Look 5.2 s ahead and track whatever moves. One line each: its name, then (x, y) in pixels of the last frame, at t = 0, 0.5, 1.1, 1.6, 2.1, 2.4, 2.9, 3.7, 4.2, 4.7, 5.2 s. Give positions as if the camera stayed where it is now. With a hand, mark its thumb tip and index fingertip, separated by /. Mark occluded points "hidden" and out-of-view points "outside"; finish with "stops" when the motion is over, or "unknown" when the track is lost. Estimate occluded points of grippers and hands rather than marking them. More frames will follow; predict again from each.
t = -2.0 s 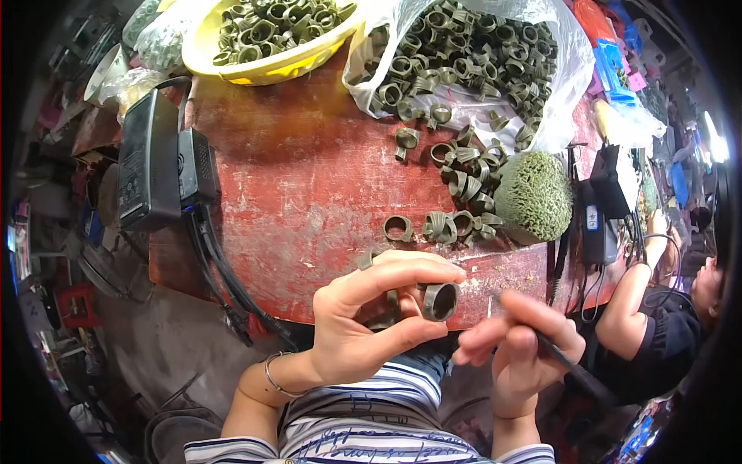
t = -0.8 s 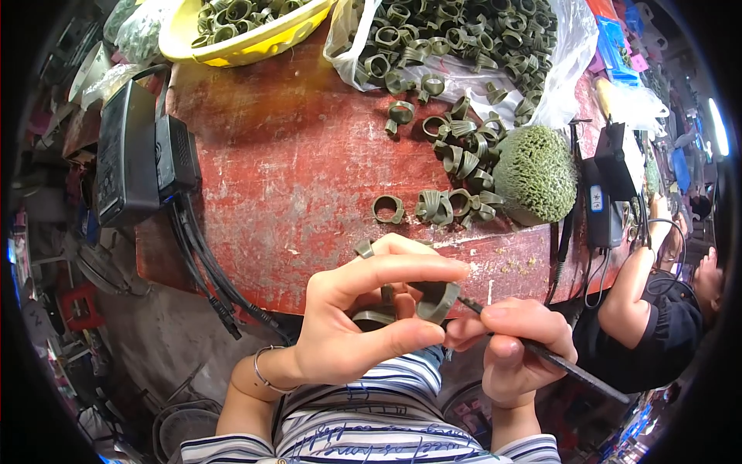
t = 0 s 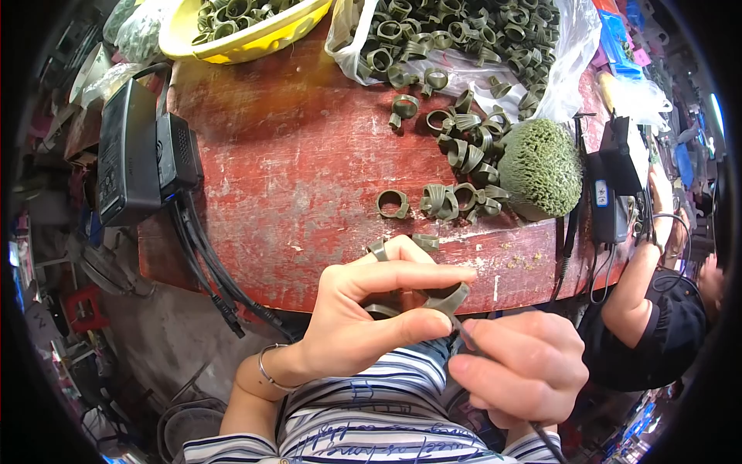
dark metal scraping tool: (510, 389) (501, 340) (515, 320) (427, 263) (513, 298) (549, 339) (528, 343) (536, 315) (539, 322) (543, 322) (550, 343)
olive green wax ring: (445, 302) (434, 286) (423, 276) (287, 225) (323, 239) (309, 249) (308, 254) (316, 292) (329, 303) (325, 302) (341, 313)
olive green wax ring: (392, 204) (392, 204) (392, 204) (387, 206) (419, 279) (390, 262) (405, 286) (435, 323) (441, 333) (444, 327) (465, 335)
bunch of olive green wax rings: (381, 309) (368, 297) (353, 290) (319, 276) (344, 279) (342, 289) (350, 302) (363, 321) (371, 331) (374, 327) (393, 335)
left hand: (452, 335)/(454, 274) (446, 321)/(436, 263) (434, 308)/(395, 254) (301, 258)/(340, 220) (397, 285)/(401, 260) (404, 305)/(385, 276) (425, 346)/(396, 245) (449, 368)/(415, 237) (459, 372)/(426, 238) (459, 364)/(422, 235) (471, 367)/(442, 255)
right hand: (462, 392)/(467, 356) (457, 321)/(459, 297) (473, 269)/(474, 251) (409, 223)/(404, 197) (448, 271)/(433, 235) (495, 316)/(482, 268) (455, 340)/(453, 309) (517, 333)/(491, 321) (528, 338)/(497, 329) (517, 336)/(490, 326) (545, 357)/(523, 329)

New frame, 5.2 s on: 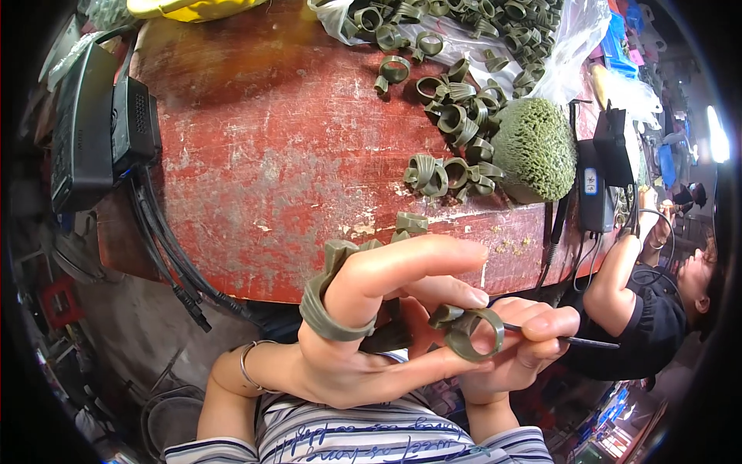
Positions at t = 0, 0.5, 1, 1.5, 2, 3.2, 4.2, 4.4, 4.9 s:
dark metal scraping tool: (554, 338) (547, 328) (548, 332) (545, 329) (553, 336) (544, 348) (499, 335) (508, 302) (501, 324)
olive green wax ring: (325, 306) (330, 296) (338, 290) (339, 265) (346, 250) (351, 248) (328, 266) (238, 222) (313, 266)
olive green wax ring: (473, 333) (476, 320) (473, 321) (466, 311) (450, 306) (448, 296) (446, 286) (319, 203) (347, 212)
olive green wax ring: (410, 224) (410, 224) (410, 224) (410, 224) (410, 224) (410, 224) (410, 224) (410, 224) (441, 264)
bunch of olive green wax rings: (386, 332) (390, 320) (389, 323) (389, 310) (384, 307) (387, 301) (368, 297) (362, 296) (349, 295)
left hand: (468, 362)/(451, 240) (473, 351)/(451, 228) (464, 352)/(454, 229) (466, 351)/(451, 218) (457, 375)/(446, 264) (464, 353)/(437, 252) (443, 321)/(438, 254) (319, 231)/(320, 176) (426, 308)/(425, 233)
right hand: (551, 353)/(524, 321) (545, 345)/(498, 327) (530, 348)/(501, 323) (536, 342)/(510, 313) (546, 345)/(524, 317) (481, 340)/(484, 318) (456, 304)/(464, 284) (477, 248)/(479, 228) (432, 287)/(450, 275)

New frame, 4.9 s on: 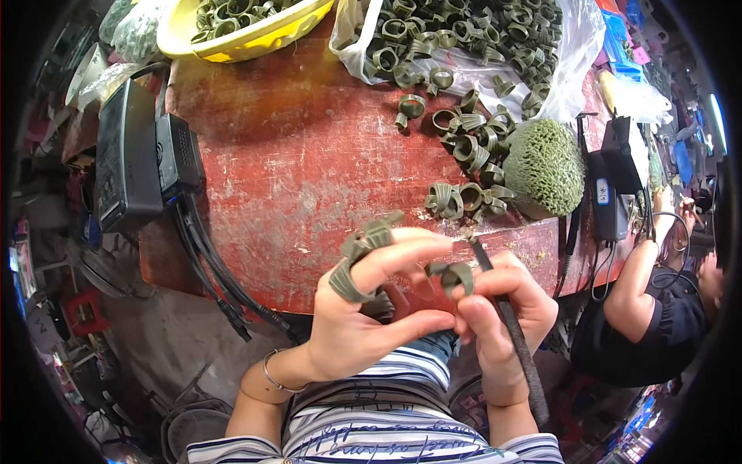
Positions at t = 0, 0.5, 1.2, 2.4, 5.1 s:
dark metal scraping tool: (514, 331) (554, 345) (551, 328) (554, 335) (533, 239)
olive green wax ring: (347, 282) (368, 298) (377, 308) (373, 293) hidden
olive green wax ring: (376, 235) (415, 257) (425, 267) (417, 258) hidden
olive green wax ring: (456, 277) (468, 329) (473, 339) (474, 327) hidden
bunch of olive green wax rings: (378, 306) (396, 330) (403, 339) (398, 326) hidden
left hand: (446, 318)/(443, 251) (466, 351)/(478, 293) (474, 362)/(492, 310) (469, 355)/(483, 300) unknown
right hand: (452, 299)/(468, 288) (537, 358)/(507, 329) (541, 357)/(502, 339) (550, 347)/(514, 325) (541, 246)/(507, 231)

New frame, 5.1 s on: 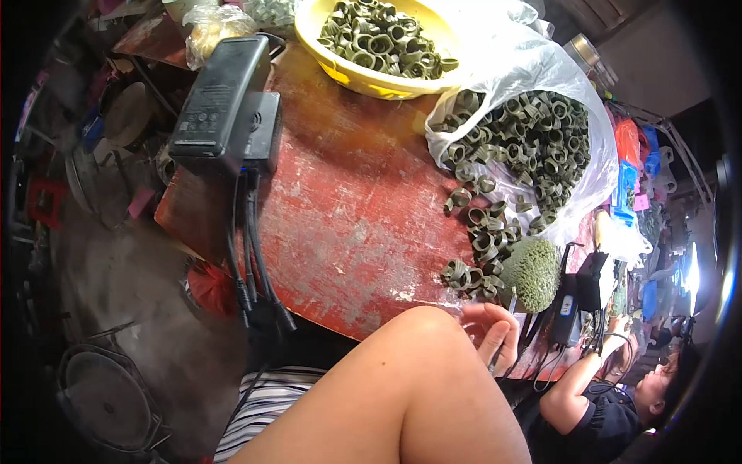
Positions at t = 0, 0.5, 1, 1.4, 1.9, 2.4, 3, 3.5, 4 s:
dark metal scraping tool: (508, 319) (468, 340) (440, 338) (462, 317) (487, 347) (507, 340) (503, 379) (507, 374) (507, 383)
olive green wax ring: hidden hidden hidden (471, 356) (369, 262) (384, 270) (379, 274) (401, 291) (405, 297)
olive green wax ring: (454, 274) (432, 296) (428, 293) (440, 285) (447, 312) (448, 307) (440, 316) (450, 329) (457, 338)
bunch of olive green wax rings: hidden hidden hidden hidden hidden (393, 297) (395, 313) (409, 326) (413, 332)
right hand: (513, 324)/(488, 309) (458, 314)/(458, 286) (426, 309)/(447, 284) (433, 301)/(453, 276) (449, 317)/(449, 289) (507, 322)/(488, 276) (452, 371)/(459, 353) (471, 366)/(477, 348) (469, 379)/(478, 359)

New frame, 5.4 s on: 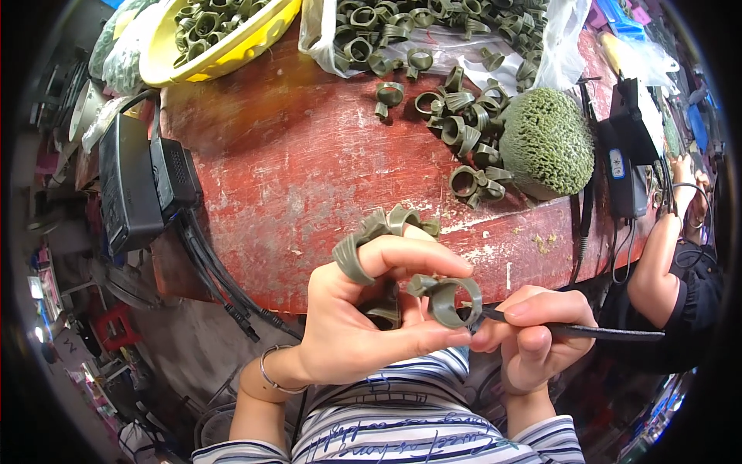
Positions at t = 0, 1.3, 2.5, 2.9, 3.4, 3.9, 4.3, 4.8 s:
dark metal scraping tool: (562, 329) (549, 324) (500, 332) (494, 333) (462, 290) (516, 295) (537, 363) (524, 372)
olive green wax ring: (351, 259) (370, 260) (340, 270) (317, 263) (291, 241) (317, 273) (286, 264) (306, 272)
olive green wax ring: (453, 302) (469, 297) (424, 284) (409, 258) (338, 210) (374, 227) hidden hidden
olive green wax ring: hidden hidden hidden hidden (414, 241) (419, 289) (389, 305) (397, 304)
bunch of olive green wax rings: (381, 309) (393, 305) (364, 307) (343, 295) (341, 300) (339, 305) (325, 315) (339, 320)
left hand: (464, 350)/(452, 270) (473, 331)/(480, 263) (432, 310)/(429, 256) (408, 285)/(391, 219) (356, 250)/(359, 254) (418, 325)/(406, 296) (390, 340)/(363, 275) (411, 340)/(398, 249)
right hand: (527, 337)/(511, 308) (538, 339)/(508, 306) (459, 295)/(460, 258) (457, 289)/(453, 273) (431, 247)/(429, 226) (446, 263)/(433, 226) (487, 366)/(475, 329) (475, 348)/(476, 327)

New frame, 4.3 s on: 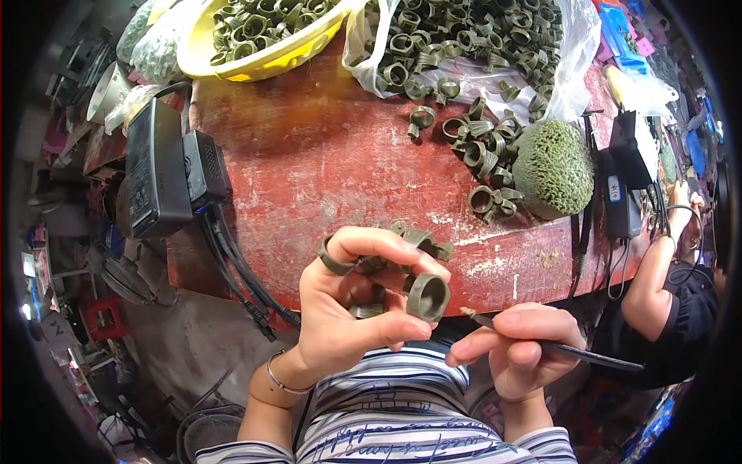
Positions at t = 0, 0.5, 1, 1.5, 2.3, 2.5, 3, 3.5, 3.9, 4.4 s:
dark metal scraping tool: (552, 346) (542, 352) (545, 360) (540, 367) (526, 319) (530, 315) (506, 252) (504, 268) (531, 284) (549, 327)
olive green wax ring: (334, 258) (349, 267) (361, 278) (387, 290) (360, 288) (372, 283) (373, 248) (349, 244) (344, 252) (338, 256)
olive green wax ring: (427, 297) (430, 298) (446, 310) (465, 322) (470, 293) (475, 288) (387, 229) (365, 231) (365, 245) (360, 248)
olive green wax ring: (481, 200) (481, 200) (481, 200) (481, 200) (481, 200) (481, 200) (482, 202) (458, 208) (436, 264) (434, 284)
bunch of olive green wax rings: (368, 306) (376, 313) (378, 320) (397, 330) (390, 317) (397, 309) (396, 309) (388, 306) (381, 303) (373, 300)
left hand: (425, 330)/(406, 270) (439, 332)/(435, 249) (443, 339)/(453, 269) (460, 360)/(476, 287) (459, 317)/(449, 262) (459, 317)/(451, 276) (399, 268)/(420, 238) (418, 260)/(415, 225) (420, 287)/(417, 272) (426, 314)/(424, 245)
right hand: (510, 349)/(499, 319) (499, 335)/(503, 313) (490, 347)/(494, 307) (459, 367)/(474, 332) (473, 304)/(489, 275) (476, 305)/(490, 278) (497, 205)/(510, 190) (478, 216)/(483, 201) (496, 256)/(488, 211) (494, 323)/(482, 293)

